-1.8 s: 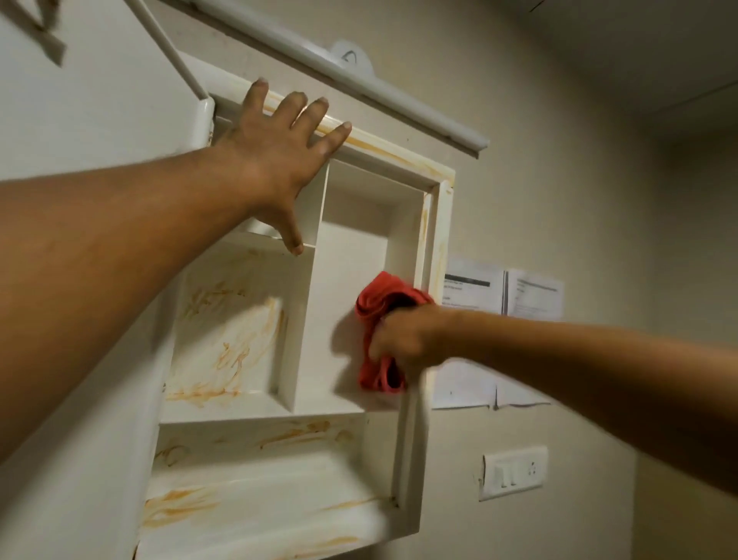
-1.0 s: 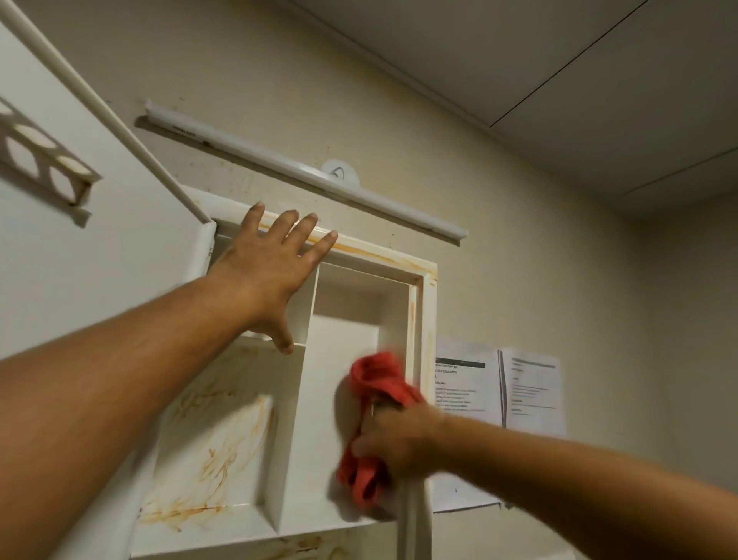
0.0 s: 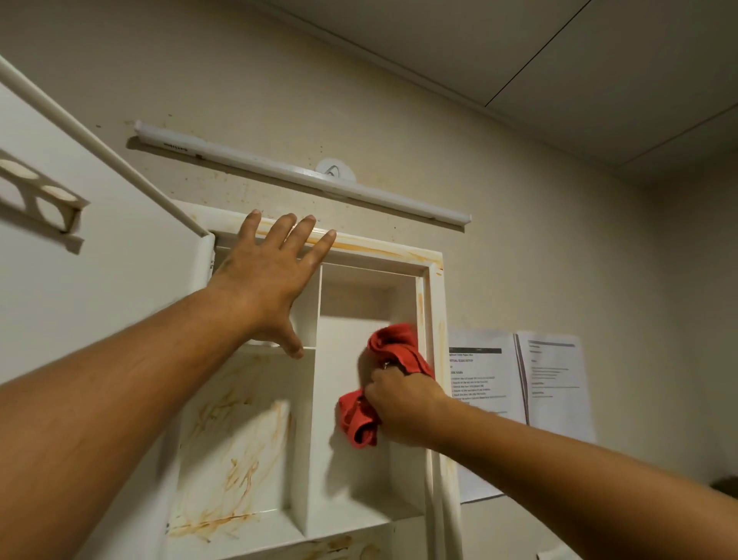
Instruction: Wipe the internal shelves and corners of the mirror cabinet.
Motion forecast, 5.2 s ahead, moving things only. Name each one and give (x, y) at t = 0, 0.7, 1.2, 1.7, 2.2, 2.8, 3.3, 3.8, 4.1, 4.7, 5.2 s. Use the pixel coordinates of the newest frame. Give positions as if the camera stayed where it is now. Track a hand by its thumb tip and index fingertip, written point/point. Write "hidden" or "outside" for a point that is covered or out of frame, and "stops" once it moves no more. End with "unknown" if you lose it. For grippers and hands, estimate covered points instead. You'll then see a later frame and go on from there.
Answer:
red cleaning cloth: (383, 379) (357, 292) (361, 277) (362, 278) (372, 282) (340, 291) (336, 270) (334, 305) (339, 298) (359, 311) (330, 459)
right hand: (381, 409)/(384, 403) (425, 251)/(383, 252) (455, 221)/(393, 242) (462, 240)/(388, 251) (461, 231)/(377, 245) (319, 308)/(309, 307) (326, 300)/(323, 284) (330, 297)/(324, 302) (327, 301)/(326, 302) (349, 328)/(355, 308) (323, 492)/(325, 473)

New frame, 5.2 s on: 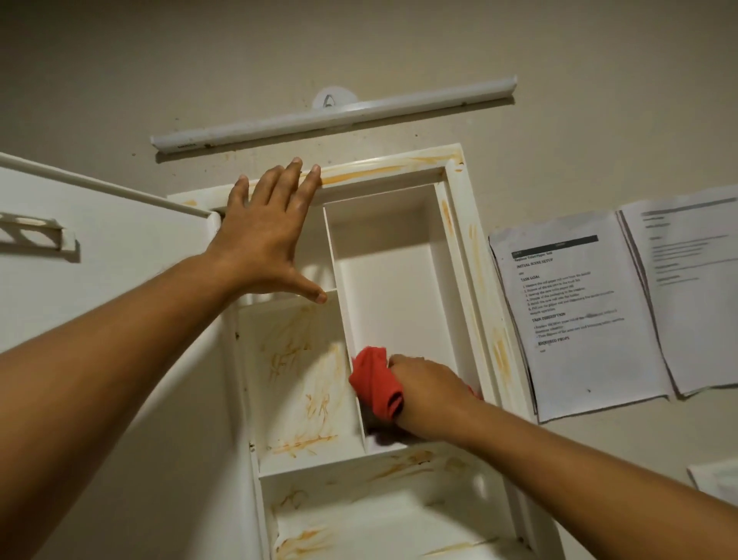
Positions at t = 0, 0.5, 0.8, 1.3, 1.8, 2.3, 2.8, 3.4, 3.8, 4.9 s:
red cleaning cloth: (383, 386) (378, 277) (386, 249) (374, 247) (383, 355) (367, 374) (359, 340) (382, 427) (386, 410) (434, 438)
left hand: (330, 295)/(315, 164) (332, 294)/(313, 163) (332, 295)/(313, 164) (332, 294)/(311, 164) (329, 293)/(312, 164) (328, 291)/(316, 170) (326, 289)/(316, 169) (323, 291)/(315, 172) (322, 291)/(313, 173) (316, 294)/(308, 188)
right hand: (380, 414)/(380, 399) (367, 308)/(353, 275) (387, 276)/(388, 238) (378, 275)/(373, 233) (384, 353)/(378, 346) (375, 388)/(364, 373) (356, 346)/(347, 329) (391, 434)/(377, 428) (372, 435)/(380, 423) (381, 437)/(393, 438)

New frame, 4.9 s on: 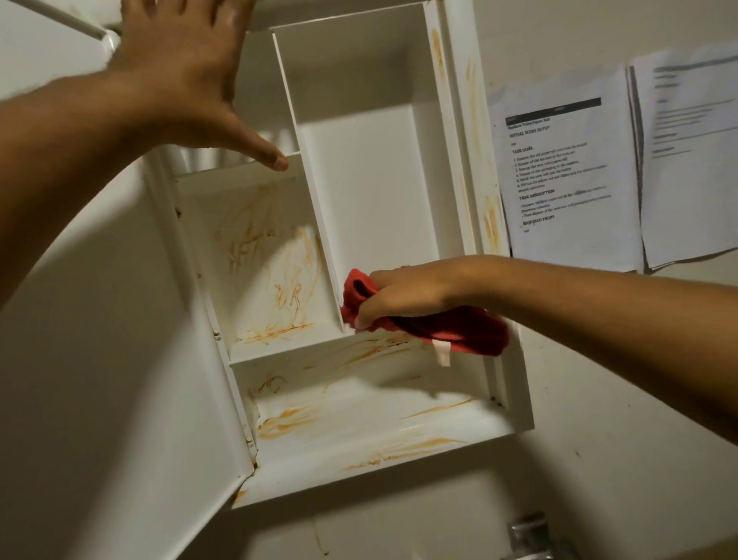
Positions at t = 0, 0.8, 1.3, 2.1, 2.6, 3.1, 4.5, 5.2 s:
red cleaning cloth: (415, 318) (402, 307) (402, 303) (413, 309) (431, 280) (452, 249) (425, 343) (326, 278)
right hand: (360, 320)/(373, 321) (360, 310)/(356, 306) (360, 302)/(358, 305) (368, 308)/(366, 310) unknown

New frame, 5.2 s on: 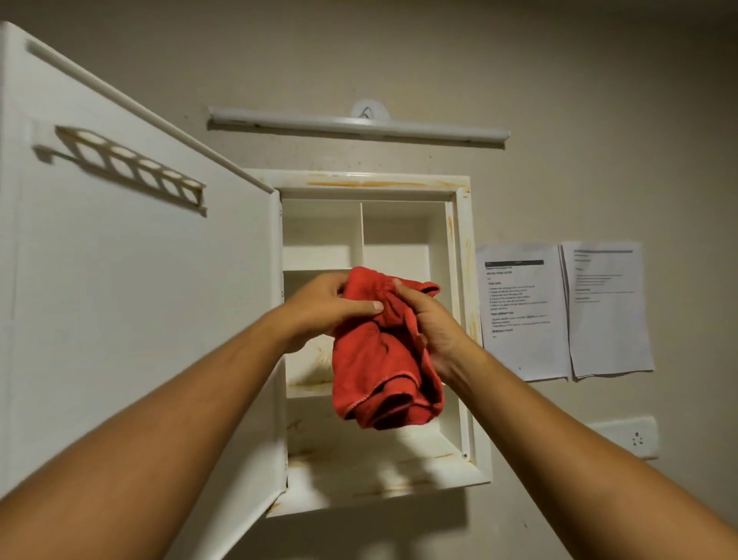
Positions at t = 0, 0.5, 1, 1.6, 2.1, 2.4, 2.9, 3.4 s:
red cleaning cloth: (383, 349) (356, 365) (331, 314) (318, 325) (317, 310) (317, 313) (316, 309) (315, 307)
left hand: (382, 302)/(381, 289) (372, 285)/(359, 301) (305, 244)/(293, 202) (278, 255)/(287, 164) (279, 256)/(292, 165) stops
right hand: (386, 280)/(361, 291) (357, 323)/(342, 325) (336, 322)/(348, 302) (304, 360)/(296, 323) (306, 349)/(317, 302) (306, 349)/(305, 304) (312, 341)/(310, 296) (303, 325)/(319, 295)

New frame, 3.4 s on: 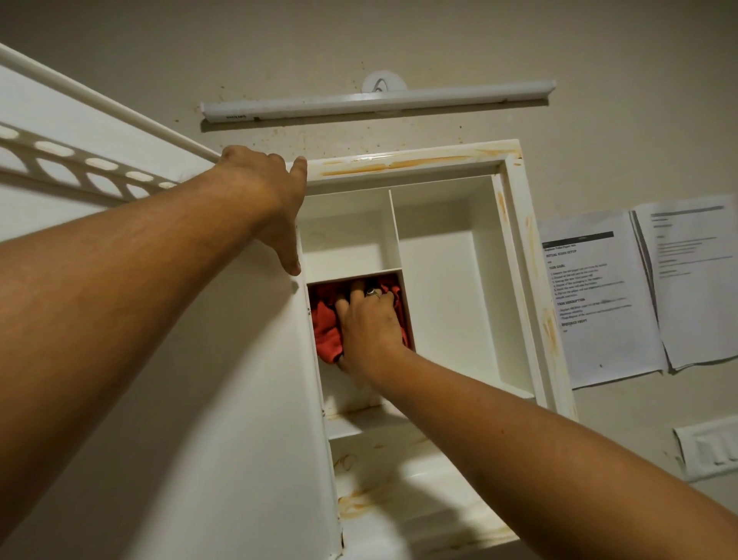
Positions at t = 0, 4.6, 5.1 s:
red cleaning cloth: (348, 321) (352, 413) (343, 412)
right hand: (338, 344)/(351, 306) (350, 410)/(350, 411) unknown

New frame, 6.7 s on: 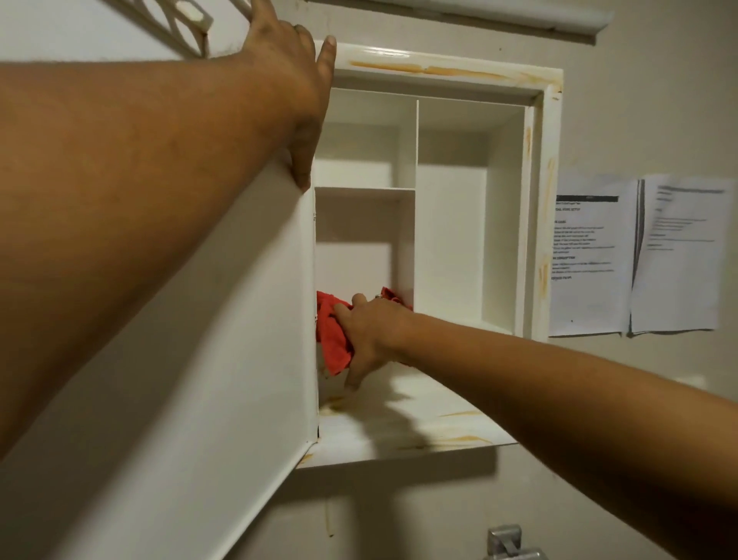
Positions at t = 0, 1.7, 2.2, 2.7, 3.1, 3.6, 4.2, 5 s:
red cleaning cloth: hidden hidden hidden hidden (362, 208) (363, 208) (374, 225) (347, 244)

